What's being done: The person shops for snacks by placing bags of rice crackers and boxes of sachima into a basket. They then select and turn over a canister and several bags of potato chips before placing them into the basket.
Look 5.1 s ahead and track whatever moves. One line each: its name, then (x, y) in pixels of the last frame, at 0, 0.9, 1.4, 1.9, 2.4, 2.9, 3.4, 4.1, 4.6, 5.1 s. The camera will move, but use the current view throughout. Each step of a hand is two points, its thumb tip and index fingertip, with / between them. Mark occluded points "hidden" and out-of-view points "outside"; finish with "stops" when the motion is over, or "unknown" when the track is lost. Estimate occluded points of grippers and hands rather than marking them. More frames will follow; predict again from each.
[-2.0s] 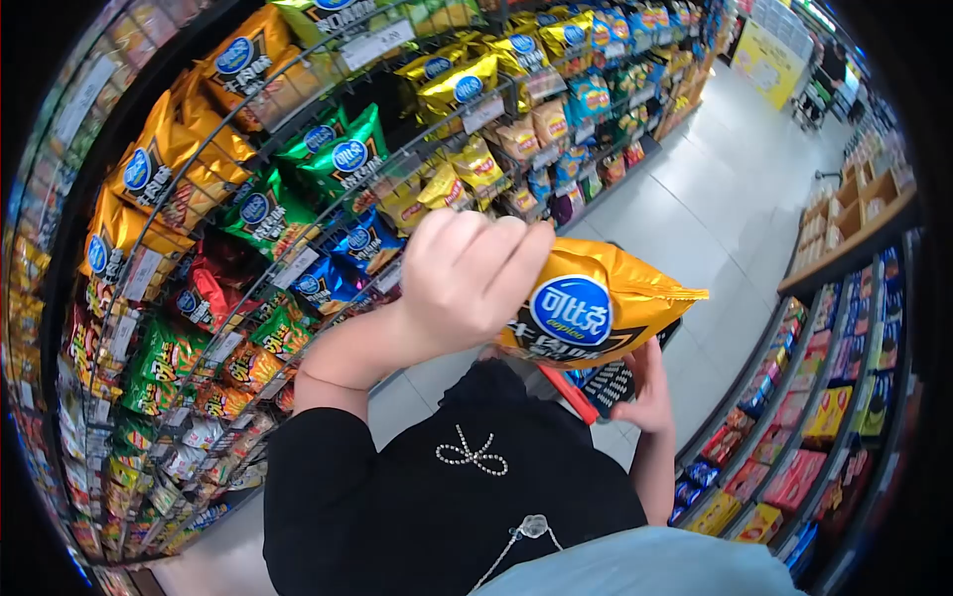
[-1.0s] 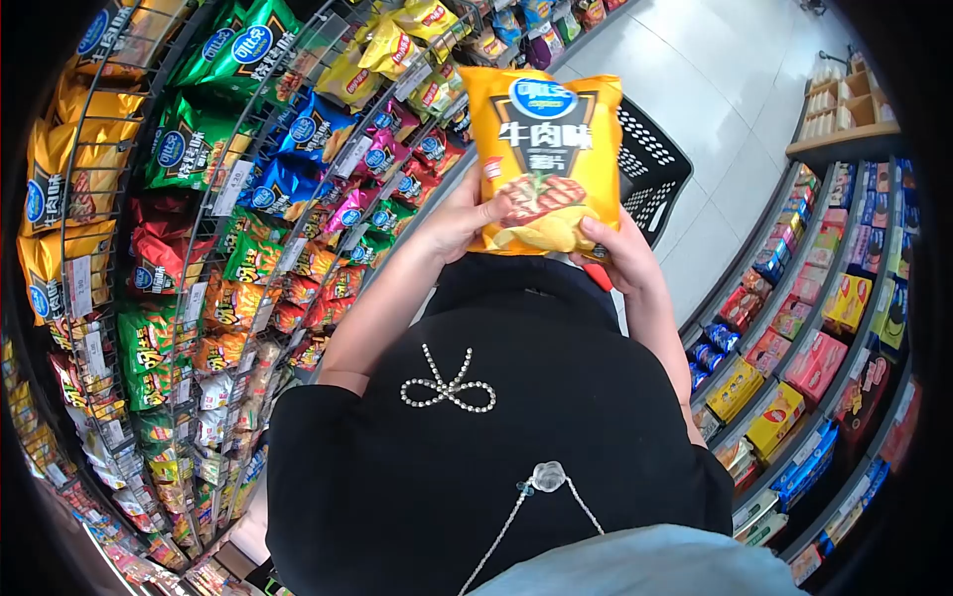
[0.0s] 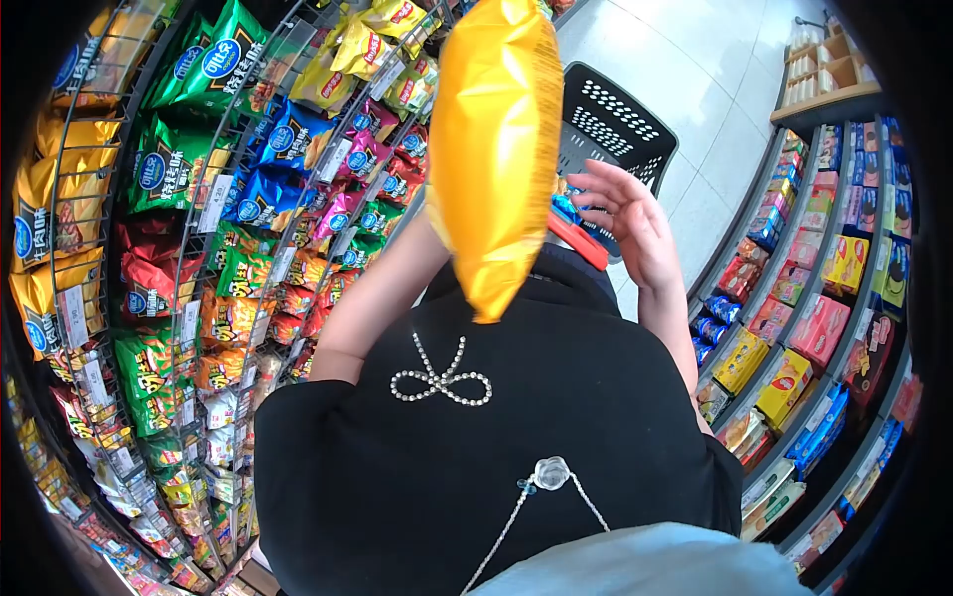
yellow Copico beef-flavor chip bag: (494, 149) (555, 153) (571, 148) (579, 123) (588, 154) (599, 173) (522, 123) (556, 142) (602, 129) (571, 172)
black wheeled shopping basket with red handle: (603, 149) (603, 149) (603, 149) (603, 149) (603, 149) (603, 149) (603, 149) (603, 149) (603, 149) (549, 64)
left hand: (464, 125)/(515, 129) (537, 196)/(525, 149) (527, 207)/(514, 145) (529, 205)/(535, 142) (536, 201)/(520, 156) (552, 251)/(572, 246) (487, 149)/(465, 120) (517, 158)/(511, 139) (496, 173)/(493, 161) (524, 203)/(522, 180)
right hand: (630, 201)/(592, 163) (584, 226)/(592, 171) (585, 214)/(604, 166) (576, 208)/(599, 157) (607, 237)/(614, 163) (626, 217)/(609, 172) (595, 216)/(591, 165) (540, 194)/(550, 172) (601, 166)/(604, 158) (572, 181)/(573, 190)

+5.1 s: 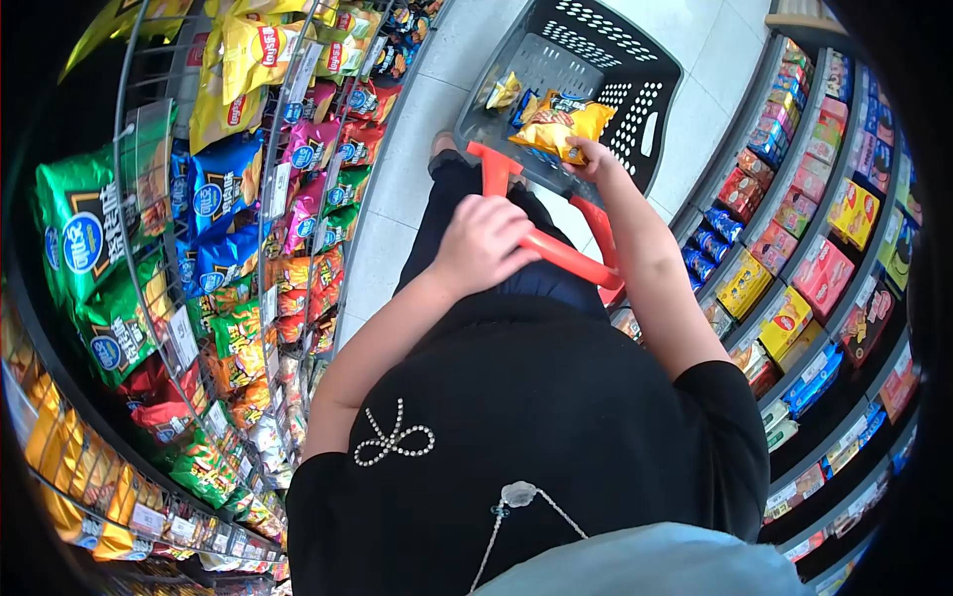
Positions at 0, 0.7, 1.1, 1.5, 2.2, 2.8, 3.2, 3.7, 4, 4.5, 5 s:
yellow Copico beef-flavor chip bag: (563, 127) (548, 113) (538, 112) (538, 122) (540, 97) stops
green Copico barbecue-flavor chip bag: (98, 231) (98, 231) (98, 231) (98, 231) (98, 231) (98, 231) (98, 231) (98, 231) (93, 218) (79, 239) (58, 407)
black wheeled shopping basket with red handle: (578, 107) (568, 64) (566, 69) (569, 71) (577, 68) (598, 133) (590, 188) (584, 203) (581, 209) (577, 196) (577, 187)
left hand: (532, 256)/(527, 226) (541, 267)/(542, 234) (540, 262)/(544, 231) (525, 241)/(546, 233) (541, 271)/(547, 235) (542, 234)/(525, 235) (540, 216)/(526, 215) (160, 230)/(139, 242) (66, 281)/(74, 275) (56, 315)/(67, 292) (82, 485)/(63, 433)
right hand: (565, 136)/(565, 143) (548, 124)/(553, 129) (538, 130)/(543, 130) (539, 141)/(543, 139) (544, 141)/(543, 143) (560, 251)/(576, 242) (546, 258)/(572, 245) (559, 255)/(574, 244) stops

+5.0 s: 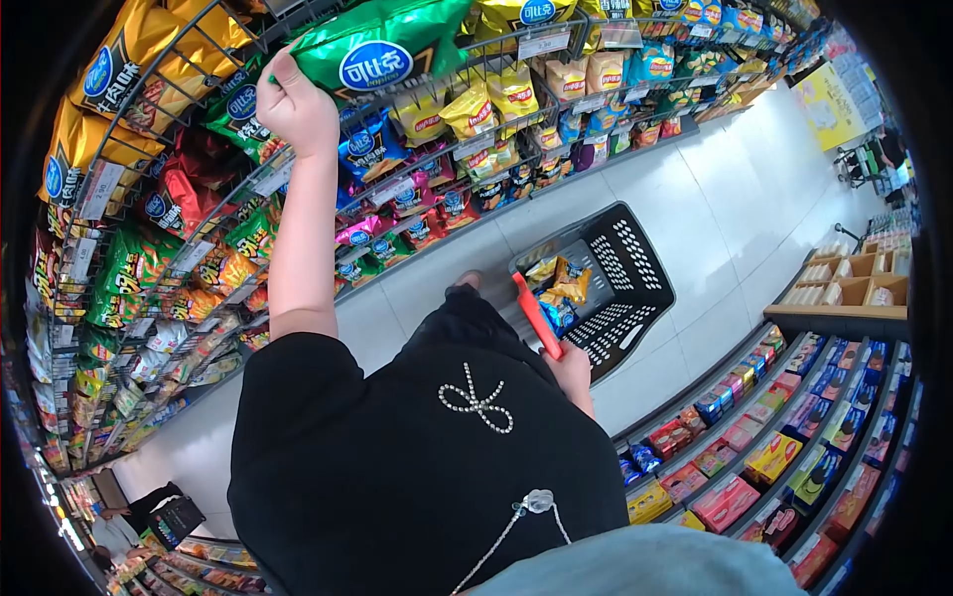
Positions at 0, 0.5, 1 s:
green Copico barbecue-flavor chip bag: (381, 48) (568, 265) (579, 319)
black wheeled shopping basket with red handle: (593, 289) (642, 291) (642, 291)
left hand: (281, 55)/(299, 44) (527, 173)/(539, 188) (560, 268)/(575, 267)
right hand: (542, 351)/(555, 353) (646, 355)/(619, 315) (575, 374)/(596, 346)

